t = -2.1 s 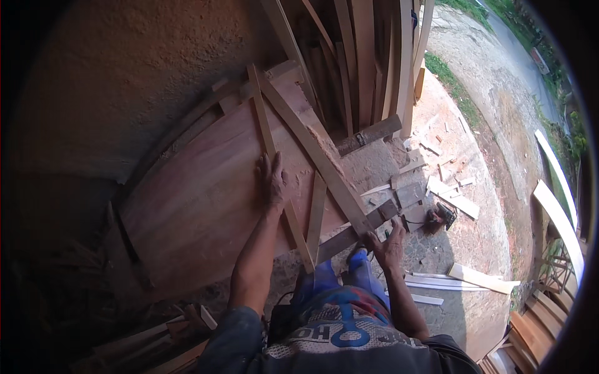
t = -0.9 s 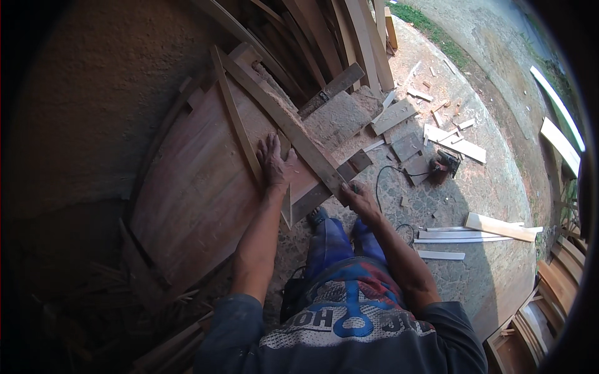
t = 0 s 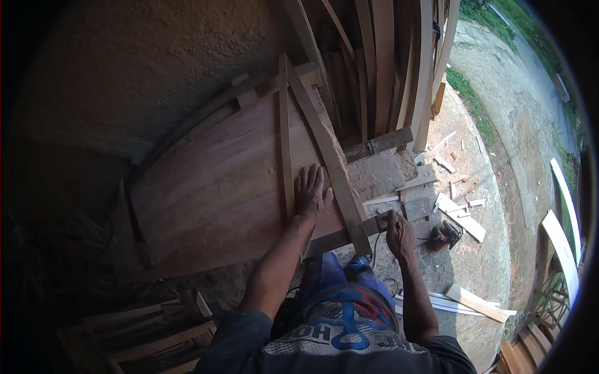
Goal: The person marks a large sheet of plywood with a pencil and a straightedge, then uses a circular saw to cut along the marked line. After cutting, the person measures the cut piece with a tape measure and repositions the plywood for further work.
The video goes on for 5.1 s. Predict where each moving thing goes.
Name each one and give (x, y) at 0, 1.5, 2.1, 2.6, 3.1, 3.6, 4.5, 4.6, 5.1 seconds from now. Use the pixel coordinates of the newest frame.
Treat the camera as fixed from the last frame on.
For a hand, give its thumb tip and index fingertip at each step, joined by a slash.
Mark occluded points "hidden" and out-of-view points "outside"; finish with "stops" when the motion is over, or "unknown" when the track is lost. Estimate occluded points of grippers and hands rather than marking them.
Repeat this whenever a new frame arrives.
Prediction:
left hand: (329, 190)/(319, 167) (331, 192)/(321, 169) (325, 189)/(317, 166) (295, 200)/(286, 177) (298, 198)/(288, 176) (299, 197)/(289, 175) (308, 195)/(297, 174) (311, 195)/(300, 174) (296, 197)/(282, 176)
right hand: (391, 209)/(383, 219) (370, 229)/(371, 231) (385, 274)/(389, 267) (377, 343)/(375, 342) (368, 333)/(368, 327) (376, 327)/(377, 330) (393, 320)/(390, 314) (401, 305)/(396, 300) (348, 280)/(345, 272)

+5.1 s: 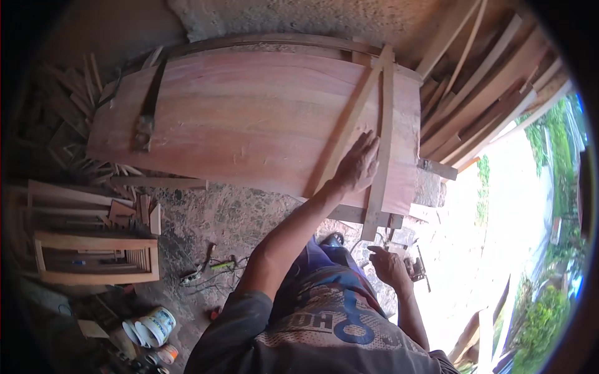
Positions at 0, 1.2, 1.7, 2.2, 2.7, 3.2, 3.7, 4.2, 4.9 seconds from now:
red circular saw: (415, 268) (415, 268) (411, 271) (405, 272) (410, 280) (412, 268) (405, 267) (393, 250) (389, 250)
left hand: (375, 164)/(375, 140) (351, 153)/(354, 132) (349, 156)/(348, 133) (352, 156)/(348, 130) (348, 159)/(347, 135) (356, 166)/(360, 142) (361, 166)/(365, 144) unknown
right hand: (374, 258)/(371, 250) (339, 309)/(338, 307) (400, 267)/(402, 264) (398, 263)/(400, 260) (400, 280)/(404, 272) (412, 282)/(410, 278) (393, 287)/(403, 278) (381, 269)/(390, 261) (376, 275)/(381, 267)

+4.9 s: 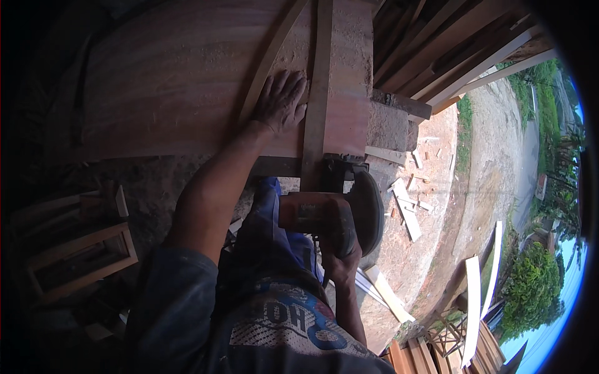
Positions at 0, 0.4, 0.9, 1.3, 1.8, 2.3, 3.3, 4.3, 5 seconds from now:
red circular saw: (335, 211) (331, 205) (326, 199) (329, 196) (329, 190) (328, 177) (344, 139) (349, 99) (352, 68)
right hand: (322, 242)/(332, 231) (326, 239)/(334, 225) (332, 236)/(335, 221) (336, 231)/(341, 213) (337, 226)/(343, 206) (334, 218)/(337, 206) (331, 186)/(339, 170) (335, 152)/(342, 137) (337, 123)/(342, 110)

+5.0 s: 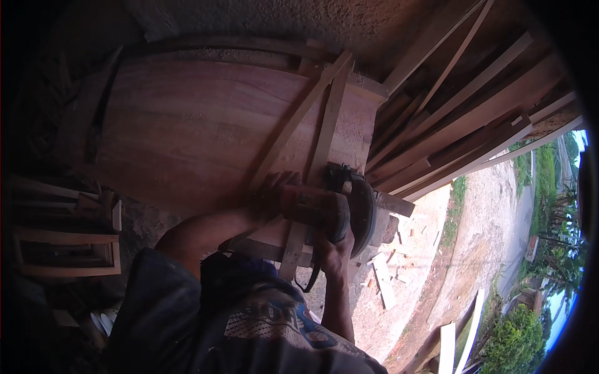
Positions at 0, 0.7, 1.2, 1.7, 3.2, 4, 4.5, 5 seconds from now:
red circular saw: (332, 206) (338, 185) (342, 170) (346, 154) (356, 119) (359, 110) (362, 101) (362, 95)
left hand: (294, 204)/(302, 182) (296, 210)/(304, 183) (290, 214)/(300, 189) (294, 211)/(300, 186) (292, 215)/(298, 189) stops
right hand: (317, 232)/(325, 218) (324, 208)/(332, 196) (328, 192)/(337, 177) (333, 174)/(342, 158) (346, 130)/(350, 114) (347, 118)/(352, 106) (351, 109)/(352, 94) (352, 100)/(354, 87)

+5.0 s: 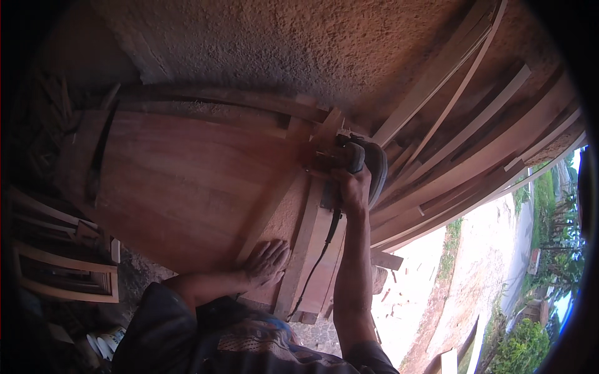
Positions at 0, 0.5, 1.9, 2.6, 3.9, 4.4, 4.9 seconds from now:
red circular saw: (348, 164) (350, 157) outside outside (328, 334) stops
left hand: (282, 273)/(287, 250) (283, 273)/(287, 250) (273, 250)/(282, 228) (265, 239)/(271, 215) (241, 243)/(240, 225) (263, 251)/(266, 226) (273, 253)/(280, 230)
right hand: (337, 171)/(341, 154) (339, 162)/(342, 147) (338, 372)/(349, 366) (314, 361)/(328, 356) (307, 328)/(314, 324) (309, 306)/(305, 301) (324, 272)/(320, 272)

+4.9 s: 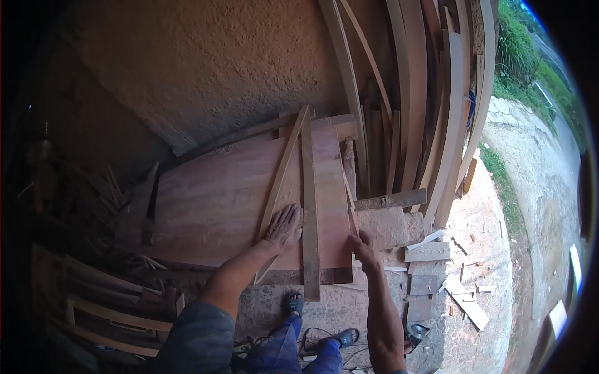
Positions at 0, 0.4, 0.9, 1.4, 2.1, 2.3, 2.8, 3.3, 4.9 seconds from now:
triangular wooden saw guide: (306, 201) (306, 201) (305, 201) (349, 216) (392, 197) (378, 192) (353, 169) (353, 169) hidden
thin plywood offcut strip: (352, 208) (423, 228) (405, 314) hidden hidden hidden hidden hidden hidden
left hand: (299, 231)/(297, 208) (312, 232)/(308, 209) (319, 234)/(315, 210) (313, 256)/(316, 230) (309, 276)/(313, 248) (311, 275)/(314, 248) (289, 277)/(288, 267) (221, 298)/(223, 301) (139, 209)/(132, 201)
right hand: (352, 234)/(351, 238) (407, 288)/(423, 280) (330, 292)/(329, 293) (403, 317)/(402, 312) (440, 262)/(438, 261) (423, 259)/(419, 260) (437, 252)/(440, 251) (247, 259)/(246, 257) (166, 252)/(163, 242)

